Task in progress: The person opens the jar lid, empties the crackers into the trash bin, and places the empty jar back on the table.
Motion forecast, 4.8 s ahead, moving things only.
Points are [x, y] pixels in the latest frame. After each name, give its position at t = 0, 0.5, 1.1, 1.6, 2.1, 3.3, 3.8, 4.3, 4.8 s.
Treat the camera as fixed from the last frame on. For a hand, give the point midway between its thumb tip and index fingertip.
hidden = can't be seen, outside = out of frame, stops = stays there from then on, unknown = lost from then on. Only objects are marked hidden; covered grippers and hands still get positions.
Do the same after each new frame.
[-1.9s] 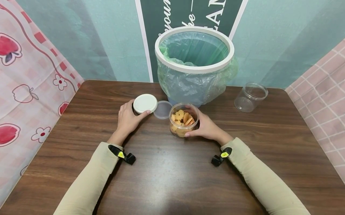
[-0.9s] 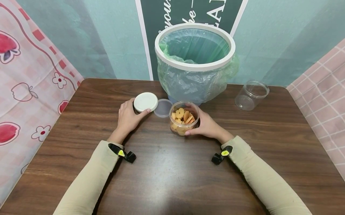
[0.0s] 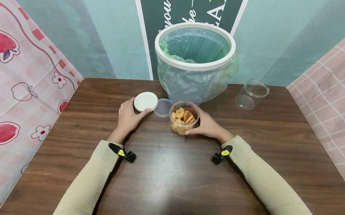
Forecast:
left hand: [145, 104] [145, 104] [145, 104] [145, 103] [146, 103] [144, 104] [142, 104] [141, 103] [139, 95]

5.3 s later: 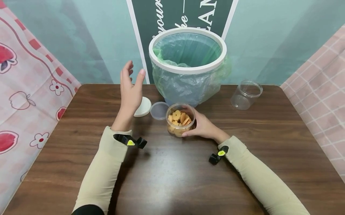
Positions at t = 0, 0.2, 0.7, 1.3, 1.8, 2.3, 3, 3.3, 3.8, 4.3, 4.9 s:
wide clear plastic jar: [180, 120] [180, 120] [181, 121] [181, 121] [183, 122] [195, 126] [238, 102] [256, 78] [263, 46] [255, 23] [240, 26]
pile of golden crackers: [179, 121] [179, 121] [179, 122] [179, 122] [182, 123] [193, 128] [231, 106] [246, 85] [257, 54] [255, 31] [243, 34]
left hand: [139, 64] [140, 51] [147, 49] [157, 51] stops
right hand: [185, 120] [185, 120] [185, 121] [185, 121] [188, 122] [200, 127] [242, 100] [259, 77] [270, 42] [261, 21] [248, 23]

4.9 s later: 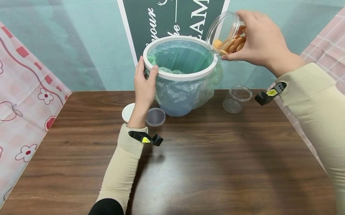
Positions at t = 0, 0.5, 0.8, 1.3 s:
pile of golden crackers: [232, 43] [226, 39] [223, 39] hidden
right hand: [236, 33] [230, 32] [228, 31] unknown

